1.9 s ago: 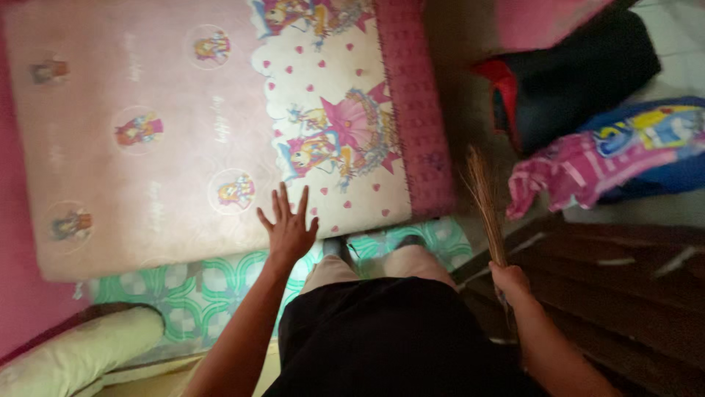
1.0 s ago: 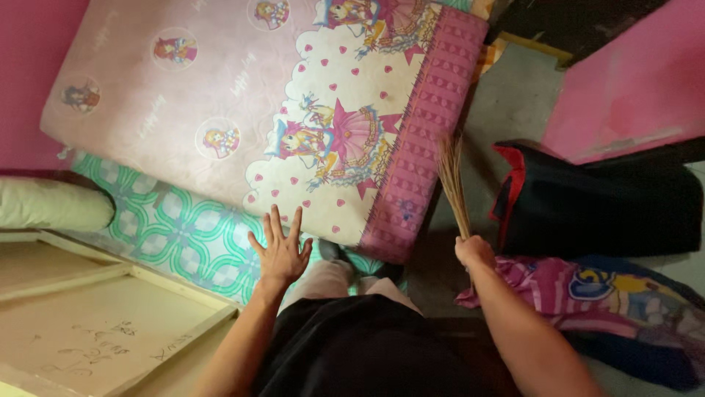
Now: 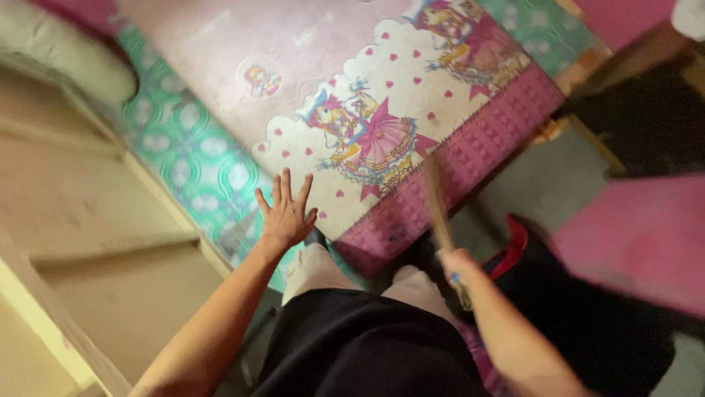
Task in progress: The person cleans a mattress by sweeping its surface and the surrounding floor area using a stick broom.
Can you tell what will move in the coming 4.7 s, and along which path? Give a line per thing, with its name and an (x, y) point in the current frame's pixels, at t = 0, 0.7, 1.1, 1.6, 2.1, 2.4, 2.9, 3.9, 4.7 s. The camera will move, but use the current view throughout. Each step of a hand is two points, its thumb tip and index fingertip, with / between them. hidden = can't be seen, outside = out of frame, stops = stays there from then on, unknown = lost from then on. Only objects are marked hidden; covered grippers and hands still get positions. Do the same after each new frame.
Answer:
brown stick broom: (443, 232) (504, 232) (438, 282) (558, 187) (524, 196) (615, 140) (514, 192) (589, 71) (613, 40)
left hand: (317, 214)/(309, 176) (403, 286)/(381, 257) (415, 313)/(389, 290) (428, 308)/(402, 287) (501, 241)/(479, 217) (505, 235)/(483, 210) (492, 212)/(470, 187) (555, 160)/(530, 134) (577, 135)/(556, 112)
right hand: (440, 251)/(445, 265) (508, 255)/(518, 265) (477, 300)/(481, 285) (558, 215)/(571, 223) (559, 211)/(557, 202) (608, 162)/(615, 173) (558, 200)/(562, 199) (626, 91)/(630, 88) (650, 62)/(657, 66)

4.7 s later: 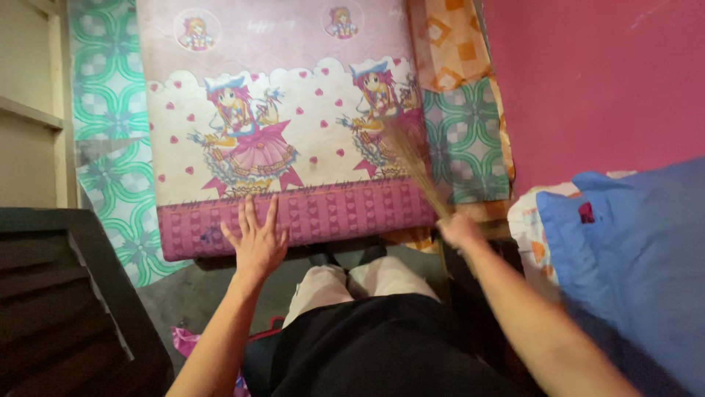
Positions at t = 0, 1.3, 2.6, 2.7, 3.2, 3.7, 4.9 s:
brown stick broom: (427, 185) (399, 244) (376, 106) (400, 57) outside outside outside
left hand: (288, 230)/(273, 196) (366, 218)/(337, 198) (428, 102)/(423, 102) (447, 61)/(444, 56) outside outside outside
right hand: (439, 222)/(449, 231) (432, 244)/(442, 241) (487, 123)/(494, 122) (498, 92)/(500, 92) (567, 25)/(573, 35) outside outside

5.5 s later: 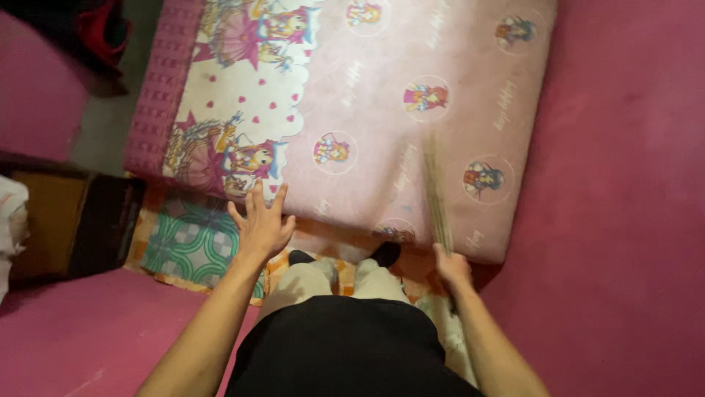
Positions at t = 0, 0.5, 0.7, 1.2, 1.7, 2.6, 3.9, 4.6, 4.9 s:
brown stick broom: (439, 218) (334, 236) (377, 211) (254, 215) (259, 161) (132, 148) (192, 184) (183, 147) (188, 162)
left hand: (292, 219)/(283, 185) (246, 237)/(231, 205) (216, 244)/(195, 211) (139, 255)/(110, 230) (56, 233)/(21, 212) outside outside outside outside
right hand: (437, 245)/(445, 259) (361, 265)/(379, 271) (382, 237)/(399, 251) (280, 229)/(304, 233) (257, 167)/(264, 189) (134, 162)/(151, 178) (180, 199)/(181, 222) (174, 175)/(194, 190) (168, 179)/(176, 194)

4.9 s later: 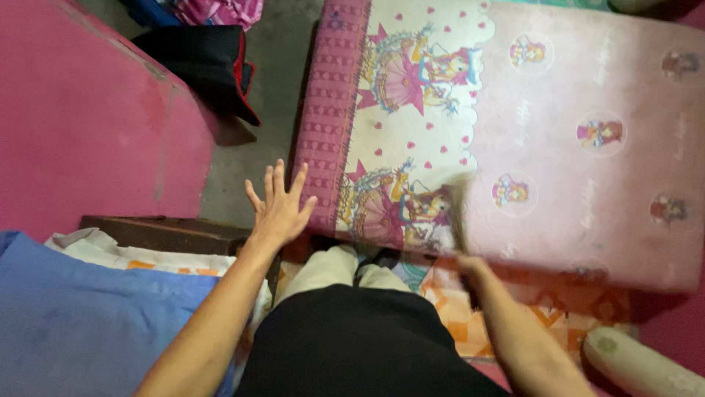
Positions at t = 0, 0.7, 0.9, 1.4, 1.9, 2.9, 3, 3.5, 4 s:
brown stick broom: (460, 234) (405, 133) (388, 128) (359, 99) (294, 49) outside outside outside outside
left hand: (314, 200)/(303, 164) (240, 155)/(214, 121) (231, 134)/(203, 96) (202, 59)/(183, 20) outside outside outside outside outside
right hand: (443, 254)/(442, 266) (413, 164)/(426, 185) (397, 157)/(408, 178) (363, 124)/(368, 144) (299, 73)/(305, 89) outside/(291, 9) outside/(313, 4) outside outside

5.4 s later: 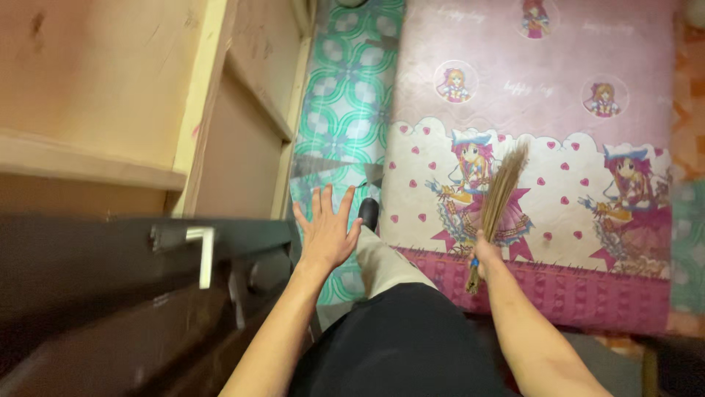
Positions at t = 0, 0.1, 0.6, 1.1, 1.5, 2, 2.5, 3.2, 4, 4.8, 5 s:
brown stick broom: (491, 214) (468, 216) (475, 139) (403, 42) outside outside outside outside (371, 16) stops
left hand: (359, 223)/(350, 187) (365, 192)/(359, 157) (380, 69)/(379, 38) outside outside outside outside outside outside outside outside
right hand: (479, 226)/(472, 242) (458, 220)/(451, 239) (464, 161)/(459, 180) (413, 70)/(421, 87) (488, 9)/(473, 23) outside outside outside (363, 1)/(335, 6) outside/(338, 8) outside/(336, 8)

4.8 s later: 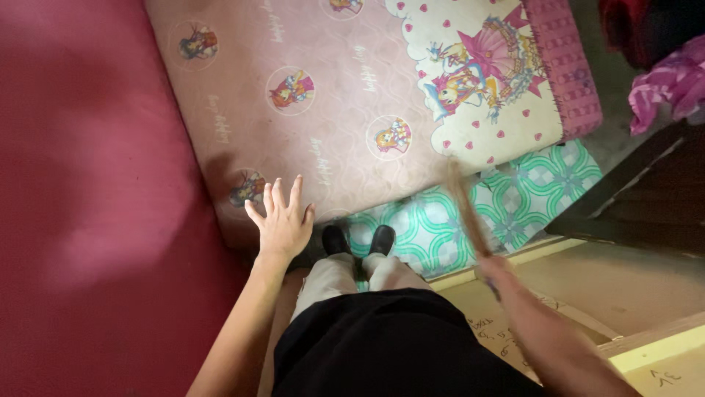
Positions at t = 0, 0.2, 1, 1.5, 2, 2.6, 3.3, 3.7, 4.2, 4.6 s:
brown stick broom: (474, 229) (495, 224) (592, 199) (497, 168) (641, 164) (685, 100) (633, 68) (670, 85) outside outside
left hand: (312, 209)/(297, 178) (322, 202)/(309, 170) (438, 159)/(424, 128) (504, 118)/(501, 87) (538, 95)/(534, 62) (650, 84)/(642, 54) (637, 53)/(628, 26) (694, 32)/(676, 11) outside outside/(692, 11)
right hand: (472, 248)/(482, 263) (488, 248)/(501, 261) (585, 212)/(589, 243) (522, 189)/(533, 194) (639, 181)/(640, 202) (681, 130)/(681, 153) (670, 98)/(669, 113) (700, 81)/outside outside outside

